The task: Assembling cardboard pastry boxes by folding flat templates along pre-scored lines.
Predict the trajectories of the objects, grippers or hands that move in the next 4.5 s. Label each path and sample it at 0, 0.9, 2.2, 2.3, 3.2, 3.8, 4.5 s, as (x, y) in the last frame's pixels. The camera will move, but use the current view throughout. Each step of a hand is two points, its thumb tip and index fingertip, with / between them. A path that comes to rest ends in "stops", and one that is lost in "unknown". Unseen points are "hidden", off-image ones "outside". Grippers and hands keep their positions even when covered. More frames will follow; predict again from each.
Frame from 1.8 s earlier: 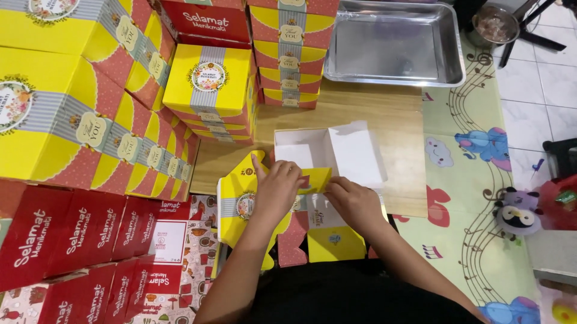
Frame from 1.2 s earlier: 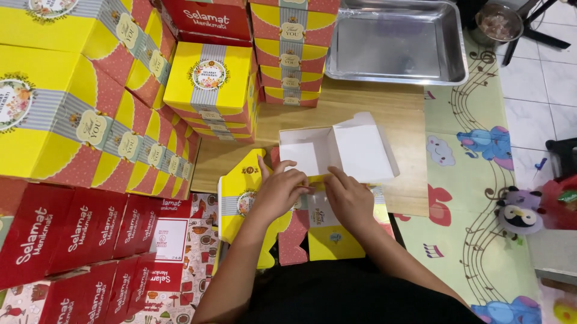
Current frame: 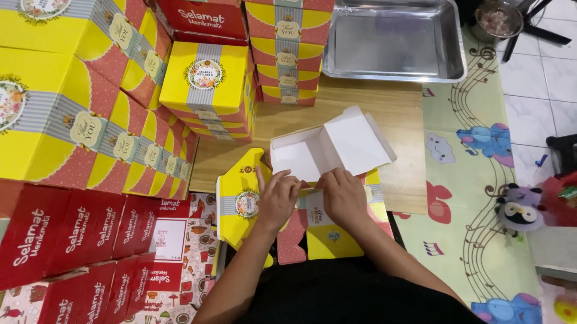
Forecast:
yellow and pink pastry box: (323, 155) (321, 166) (310, 158) (311, 159) (319, 166) stops
left hand: (300, 185)/(296, 186) (276, 167)/(264, 152) (279, 174)/(277, 155) (287, 169)/(275, 154) (280, 164)/(290, 143) (291, 176)/(290, 147) (298, 181)/(290, 152)
right hand: (326, 180)/(322, 184) (336, 189)/(338, 183) (352, 165)/(348, 151) (342, 164)/(342, 144) (365, 162)/(350, 147) (349, 172)/(348, 149) (341, 190)/(347, 156)

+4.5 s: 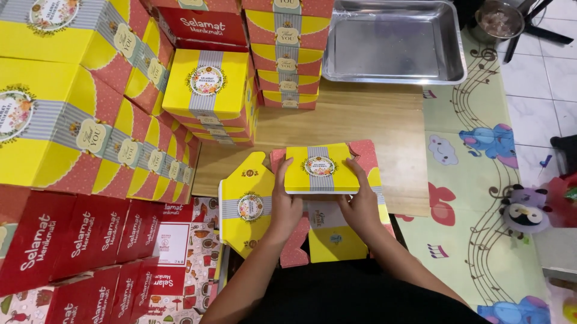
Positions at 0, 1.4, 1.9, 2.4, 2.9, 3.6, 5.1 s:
yellow and pink pastry box: (320, 170) (320, 168) (319, 167) (317, 167) (318, 166) (320, 166) (299, 162)
left hand: (298, 184)/(291, 156) (295, 186)/(290, 157) (292, 187)/(289, 158) (292, 187)/(289, 158) (291, 187)/(289, 158) (294, 186)/(291, 158) (276, 188)/(272, 187)
right hand: (342, 193)/(347, 159) (347, 184)/(345, 150) (348, 179)/(347, 148) (346, 181)/(349, 152) (344, 170)/(347, 148) (346, 178)/(350, 164) (330, 185)/(329, 165)

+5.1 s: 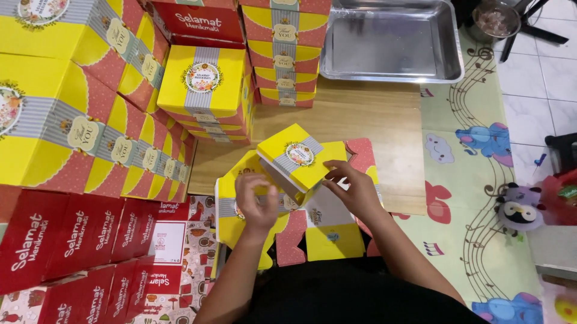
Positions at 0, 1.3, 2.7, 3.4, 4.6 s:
yellow and pink pastry box: (296, 160) (299, 155) (299, 154) (314, 157) (322, 159)
left hand: (273, 187)/(269, 185) (316, 187)/(306, 189) (273, 184)/(276, 172) (275, 168)/(274, 151) (290, 180)/(291, 166)
right hand: (327, 184)/(326, 164) (331, 173)/(329, 163) (327, 177)/(323, 169) (322, 188)/(324, 165) (350, 186)/(349, 179)

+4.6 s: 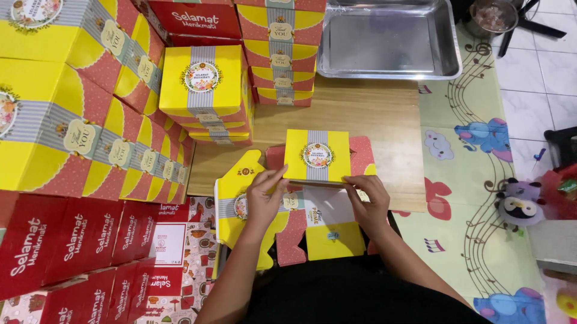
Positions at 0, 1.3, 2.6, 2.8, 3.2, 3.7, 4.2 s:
yellow and pink pastry box: (317, 157) (318, 159) (320, 158) (319, 158) (319, 158) (317, 157) (248, 93)
left hand: (286, 180)/(286, 166) (290, 188)/(292, 181) (294, 186)/(295, 181) (294, 186)/(296, 181) (295, 186)/(294, 180) (289, 189)/(289, 182) (210, 141)/(205, 130)
right hand: (346, 184)/(345, 177) (354, 182)/(352, 178) (353, 178)/(352, 177) (354, 178)/(352, 176) (352, 177)/(352, 178) (347, 178)/(348, 168) (294, 134)/(293, 93)

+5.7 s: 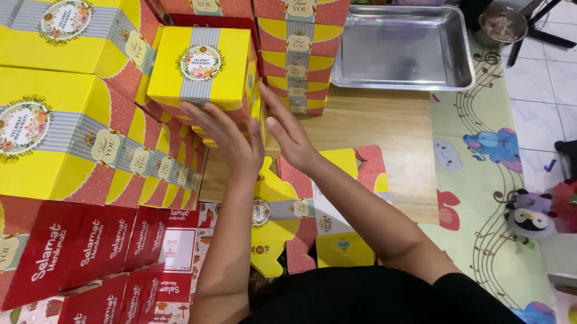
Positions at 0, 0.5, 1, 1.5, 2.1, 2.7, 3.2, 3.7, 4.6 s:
left hand: (249, 114)/(207, 96) (247, 138)/(217, 126) (227, 141)/(202, 139) (235, 142)/(213, 139) (249, 140)/(217, 141) (253, 139)/(217, 140) (254, 141)/(217, 141) (259, 137)/(192, 139) (243, 95)/(217, 72)
right hand: (268, 116)/(257, 85) (266, 141)/(259, 121) (258, 149)/(263, 120) (256, 156)/(267, 122) (261, 145)/(263, 119) (264, 130)/(258, 106) (264, 134)/(262, 105) (307, 171)/(302, 145) (332, 187)/(330, 168)

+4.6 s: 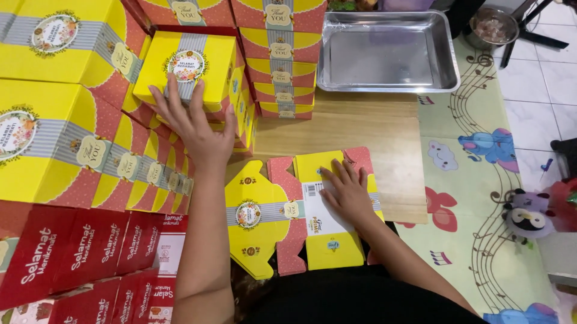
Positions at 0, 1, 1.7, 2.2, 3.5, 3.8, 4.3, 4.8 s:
flat yellow and pink box template: (306, 210) (306, 210) (312, 215) (309, 210) (352, 212) (360, 186) (356, 176) (351, 180)
left hand: (231, 102)/(205, 81) (251, 213)/(231, 196) (235, 214)/(211, 201) (228, 212)/(216, 200) (256, 204)/(245, 168) (248, 181)/(242, 169) (286, 192)/(258, 171) (300, 226)/(289, 187)
right hand: (323, 190)/(321, 171) (365, 192)/(380, 173) (391, 193)/(391, 184) (385, 187)/(384, 173) (486, 242)/(489, 219) (435, 224)/(430, 229) (418, 184)/(419, 181) (408, 179)/(429, 148)

